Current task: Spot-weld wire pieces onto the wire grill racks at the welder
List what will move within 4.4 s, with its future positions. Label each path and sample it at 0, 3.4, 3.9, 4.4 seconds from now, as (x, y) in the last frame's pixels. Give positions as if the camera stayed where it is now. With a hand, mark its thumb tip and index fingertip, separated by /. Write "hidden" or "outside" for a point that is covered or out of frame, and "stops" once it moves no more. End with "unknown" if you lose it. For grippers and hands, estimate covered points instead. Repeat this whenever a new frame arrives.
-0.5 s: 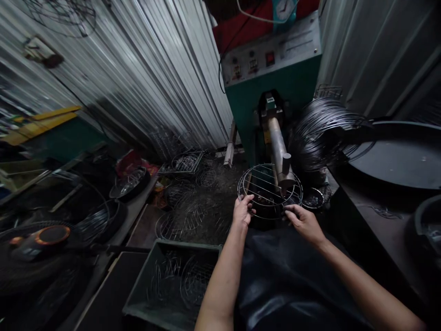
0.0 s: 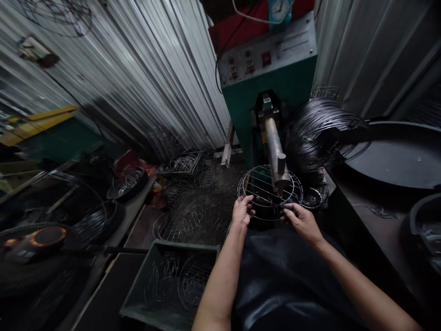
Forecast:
right hand: (283, 209)/(282, 209) (326, 226)/(325, 224) (283, 206)/(282, 205) (286, 208)/(283, 207)

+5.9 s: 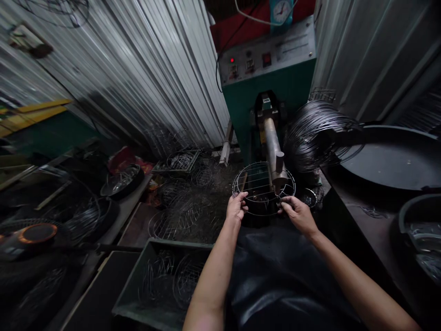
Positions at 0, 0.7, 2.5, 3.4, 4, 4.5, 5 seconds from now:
round wire grill rack: (264, 188) (262, 193) (257, 205) (259, 196) (258, 193) (261, 193) (261, 190)
left hand: (249, 191)/(239, 195) (239, 188)/(239, 194) (243, 211)/(240, 214) (241, 201)/(234, 201) (241, 197)/(233, 194) stops
right hand: (281, 202)/(280, 202) (313, 216)/(310, 207) outside (317, 232)/(314, 228) (279, 205)/(279, 205) (282, 207)/(281, 207) (282, 202)/(282, 203)

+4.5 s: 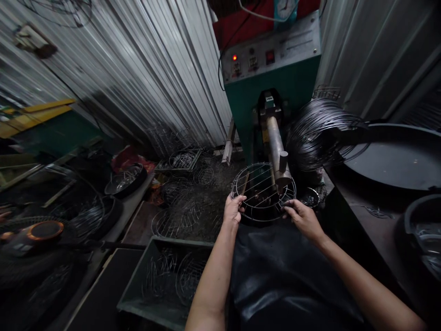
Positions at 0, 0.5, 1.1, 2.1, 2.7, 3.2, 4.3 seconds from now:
left hand: (246, 195)/(238, 194) (246, 194)/(238, 193) (246, 194)/(239, 196) (246, 192)/(238, 196) (250, 190)/(242, 193) (252, 189)/(245, 192) (247, 185)/(243, 188)
right hand: (285, 207)/(284, 207) (285, 201)/(284, 203) (284, 200)/(283, 202) (325, 232)/(322, 230) (281, 207)/(279, 207) (284, 206)/(282, 205) (317, 234)/(316, 232)

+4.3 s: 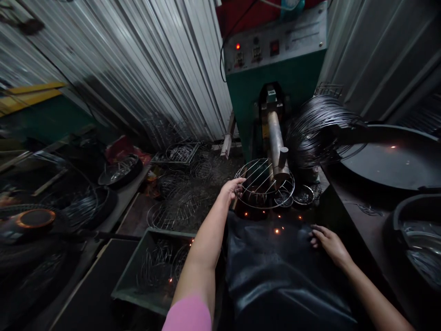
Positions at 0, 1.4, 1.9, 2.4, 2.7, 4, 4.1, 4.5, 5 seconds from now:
round wire grill rack: (264, 184) (264, 185) (264, 184) (264, 186) (264, 187) (268, 190) (267, 193) (265, 202) (272, 203)
left hand: (245, 179)/(241, 183) (247, 186)/(240, 189) (247, 184)/(240, 189) (247, 183)/(240, 190) (246, 184)/(242, 191) (262, 172)/(256, 170) unknown
right hand: (312, 229)/(311, 227) (282, 202)/(278, 201) (281, 196)/(278, 197) (281, 197)/(277, 198) (282, 196)/(277, 197) (303, 225)/(299, 222) (309, 211)/(304, 208) (296, 187)/(293, 187) (286, 199)/(286, 203)

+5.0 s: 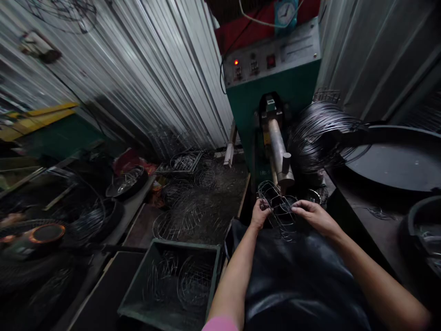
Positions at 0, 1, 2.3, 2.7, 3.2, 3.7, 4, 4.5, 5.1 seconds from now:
left hand: (273, 209)/(266, 203) (278, 206)/(271, 204) (276, 205)/(278, 209) (280, 224)/(276, 208) (279, 217)/(274, 202) (279, 217)/(275, 204) (279, 214)/(274, 202) stops
right hand: (291, 206)/(291, 209) (290, 201)/(290, 202) (289, 204)/(289, 205) (299, 222)/(299, 225) (293, 205)/(293, 208) (296, 213)/(297, 215) (295, 210)/(294, 210) (292, 207)/(294, 211) (296, 208)/(294, 211)

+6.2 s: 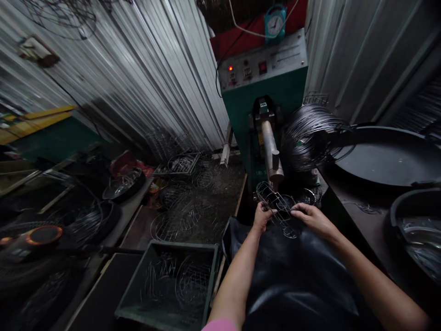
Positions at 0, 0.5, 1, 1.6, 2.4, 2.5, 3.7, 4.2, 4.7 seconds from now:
right hand: (290, 210)/(291, 213) (287, 204)/(287, 207) (284, 201)/(283, 201) (282, 201)/(281, 203) (284, 205)/(284, 206) (289, 213)/(288, 213) (288, 204)/(288, 207) (287, 206)/(286, 206) (284, 203)/(285, 206)

